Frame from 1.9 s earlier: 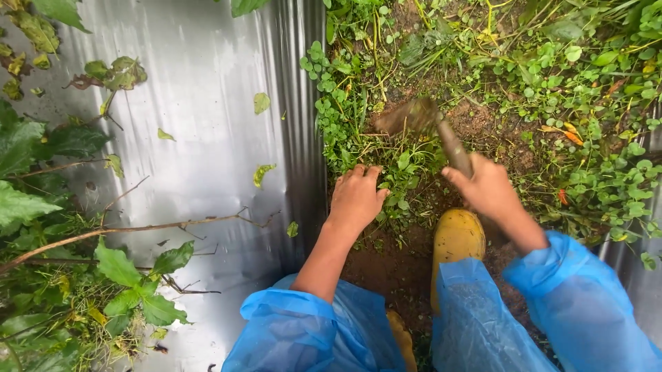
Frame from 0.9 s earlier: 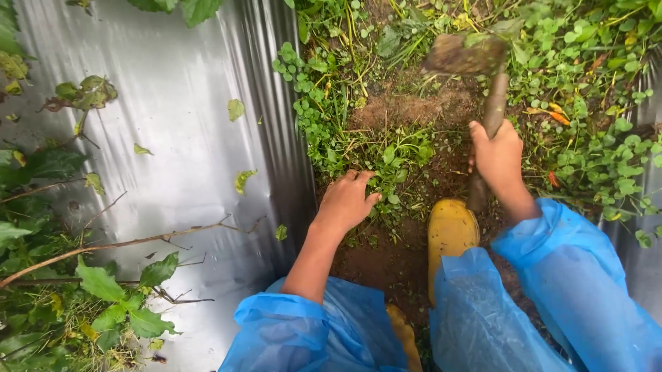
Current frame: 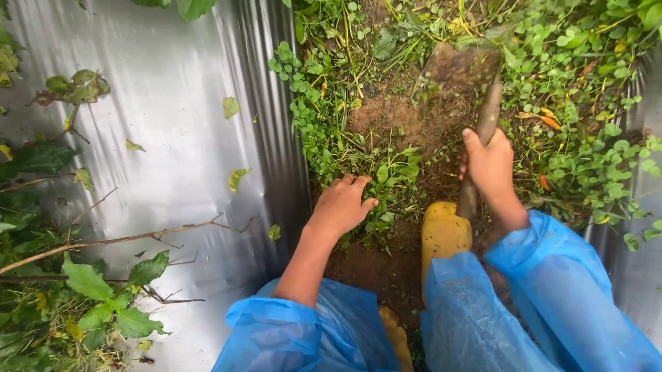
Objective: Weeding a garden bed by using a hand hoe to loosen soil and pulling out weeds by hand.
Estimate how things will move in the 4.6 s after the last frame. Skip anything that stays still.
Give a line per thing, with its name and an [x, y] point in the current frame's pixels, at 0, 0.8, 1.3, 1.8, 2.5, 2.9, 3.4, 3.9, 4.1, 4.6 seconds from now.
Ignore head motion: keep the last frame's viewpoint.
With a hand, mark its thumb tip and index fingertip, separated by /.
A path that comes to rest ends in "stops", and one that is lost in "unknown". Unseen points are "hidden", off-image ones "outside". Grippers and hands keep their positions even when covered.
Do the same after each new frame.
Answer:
hand hoe with wooden handle: [489, 110] [399, 179] [422, 168] [462, 146] [521, 160] [508, 135] [510, 145] [549, 166] [535, 168] [446, 147]
bunch of loose leafy weeds: [391, 186] [383, 195] [385, 195] [387, 192] [388, 195] [381, 200] [384, 205] [383, 228] [378, 233] [368, 251]
left hand: [372, 200]/[367, 180] [371, 199]/[367, 179] [373, 198]/[371, 177] [372, 200]/[369, 180] [376, 205]/[374, 182] [375, 204]/[372, 183] [375, 202]/[373, 181] [427, 203]/[456, 180] [390, 212]/[409, 193] [363, 277]/[371, 257]
right hand: [465, 130]/[469, 140] [403, 207]/[412, 207] [423, 197]/[430, 199] [455, 177]/[465, 180] [490, 186]/[494, 191] [483, 159]/[488, 169] [486, 173]/[493, 177] [523, 185]/[521, 194] [511, 189]/[514, 203] [434, 176]/[440, 176]

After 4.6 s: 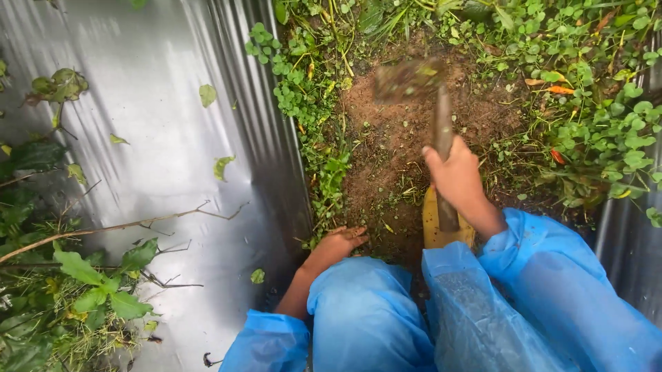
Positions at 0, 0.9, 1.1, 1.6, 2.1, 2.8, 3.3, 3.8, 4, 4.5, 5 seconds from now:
hand hoe with wooden handle: [443, 119] [496, 143] [490, 161] [431, 167] [443, 127] [416, 172] [414, 151] [372, 87] outside [389, 38] outside
bunch of loose leafy weeds: [362, 231] [342, 267] [342, 267] [342, 267] [342, 267] hidden hidden hidden hidden hidden hidden
clump of clover weeds: [284, 70] [284, 70] [284, 70] [284, 70] [284, 70] [284, 70] [284, 70] [284, 70] [276, 40] [303, 75] [309, 83]
left hand: [363, 258]/[371, 238] [403, 198]/[416, 183] [395, 215]/[406, 206] [369, 207]/[377, 199] [345, 217]/[348, 187] [345, 264]/[344, 271] [351, 270]/[355, 269] [323, 138]/[329, 124] [311, 84]/[296, 41] [309, 116]/[305, 89] [326, 136]/[316, 102]
right hand: [429, 151]/[438, 150] [474, 174]/[481, 178] [473, 201]/[486, 204] [432, 195]/[445, 193] [433, 160]/[445, 163] [412, 206]/[432, 203] [408, 180]/[424, 180] [368, 122]/[379, 127] [376, 36]/[388, 41] [387, 74]/[399, 75] [383, 36]/[389, 37]

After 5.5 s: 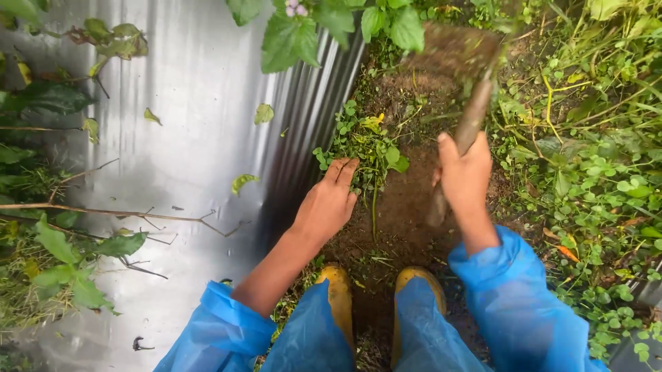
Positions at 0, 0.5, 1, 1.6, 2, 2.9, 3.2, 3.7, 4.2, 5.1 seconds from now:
hand hoe with wooden handle: [476, 106] [435, 162] [451, 102] [401, 178] [416, 183] [472, 145] [417, 220] [379, 251] [436, 200] [408, 225]
clump of clover weeds: [360, 145] [367, 149] [370, 138] [359, 157] [363, 163] [357, 192] [352, 207] [372, 230] [360, 242] [354, 239]
left hand: [350, 194]/[355, 161] [350, 140]/[362, 110] [360, 147]/[361, 135] [351, 182]/[354, 176] [340, 189]/[348, 180] [333, 216]/[346, 208] [335, 244]/[345, 231] [347, 240]/[356, 228] [336, 256]/[348, 240] [338, 247]/[347, 245]
right hand: [444, 137]/[451, 137] [413, 189]/[419, 195] [417, 132]/[423, 137] [388, 201]/[401, 202] [388, 211]/[402, 212] [433, 161]/[439, 164] [396, 252]/[408, 260] [367, 280]/[376, 279] [409, 222]/[413, 223] [391, 258]/[401, 254]

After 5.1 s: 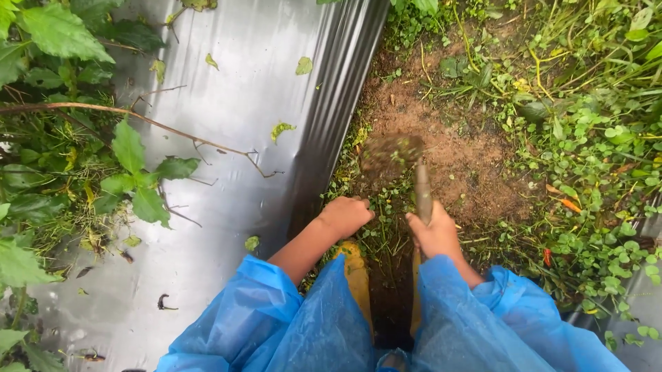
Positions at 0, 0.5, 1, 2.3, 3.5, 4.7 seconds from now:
hand hoe with wooden handle: [422, 186] [473, 167] [476, 166] [425, 147] [389, 220] [423, 141]
clump of clover weeds: [370, 207] [368, 224] [312, 277] [309, 268] stops
left hand: [354, 219]/[363, 218] [379, 201]/[404, 194] [327, 232]/[322, 238] [348, 209]/[338, 216] [346, 217]/[365, 202] [343, 213]/[343, 217]
right hand: [408, 218]/[416, 216] [449, 196]/[456, 200] [456, 193]/[463, 198] [416, 181]/[419, 174] [394, 249]/[399, 244] [408, 174]/[410, 171]

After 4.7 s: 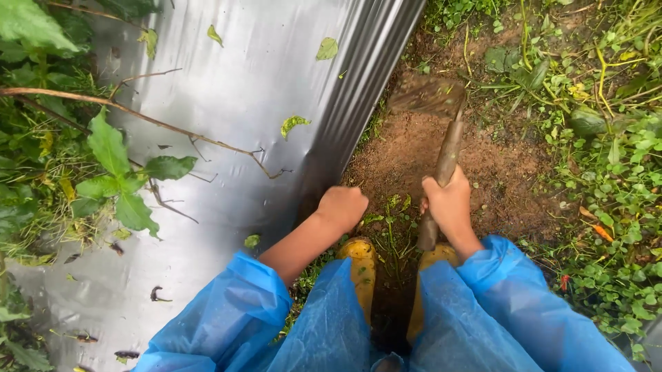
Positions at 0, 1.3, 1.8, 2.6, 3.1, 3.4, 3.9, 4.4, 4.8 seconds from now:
hand hoe with wooden handle: [451, 147] [466, 138] [468, 154] [450, 178] [419, 198] [449, 171] [443, 188] [453, 180] [462, 182]
left hand: [351, 209]/[350, 214] [360, 197]/[355, 204] [358, 164]/[364, 153] [364, 162]/[364, 162] [342, 215]/[339, 217] [336, 223]/[336, 226] [354, 221]/[351, 225] [354, 225]/[346, 233] [345, 237]/[340, 242]
right hand: [428, 181]/[431, 178] [437, 169]/[443, 167] [438, 184]/[444, 181] [428, 208]/[435, 204] [404, 222]/[411, 222] [422, 200]/[428, 200] [421, 223]/[431, 215] [435, 215]/[442, 212] [446, 217]/[451, 215]

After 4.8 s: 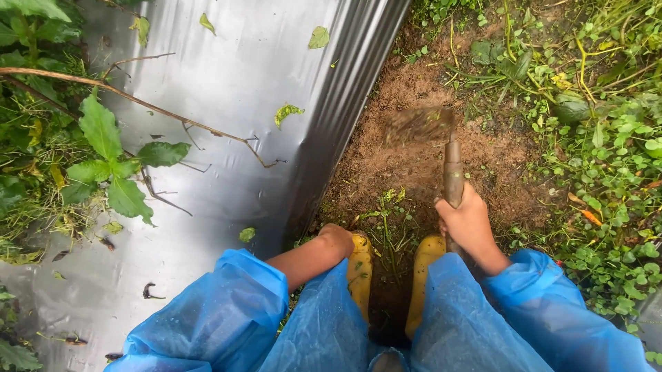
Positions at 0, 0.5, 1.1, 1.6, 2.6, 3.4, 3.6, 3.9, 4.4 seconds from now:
hand hoe with wooden handle: [453, 167] [439, 169] [448, 157] [438, 171] [430, 208] [467, 179] [446, 180] [428, 208] [517, 166]
left hand: [340, 231]/[335, 237] [324, 235]/[321, 237] [337, 222]/[335, 226] [334, 221]/[334, 224] [340, 229]/[332, 232] [324, 243]/[320, 248] [319, 249]/[313, 255] [307, 283]/[302, 274] [342, 208]/[346, 197]
right hand: [439, 203]/[444, 201] [428, 201]/[433, 199] [430, 195]/[438, 194] [428, 205]/[434, 202] [421, 246]/[432, 232] [458, 212]/[465, 215] [439, 214]/[446, 214] [430, 240]/[437, 231] [492, 198]/[498, 199]

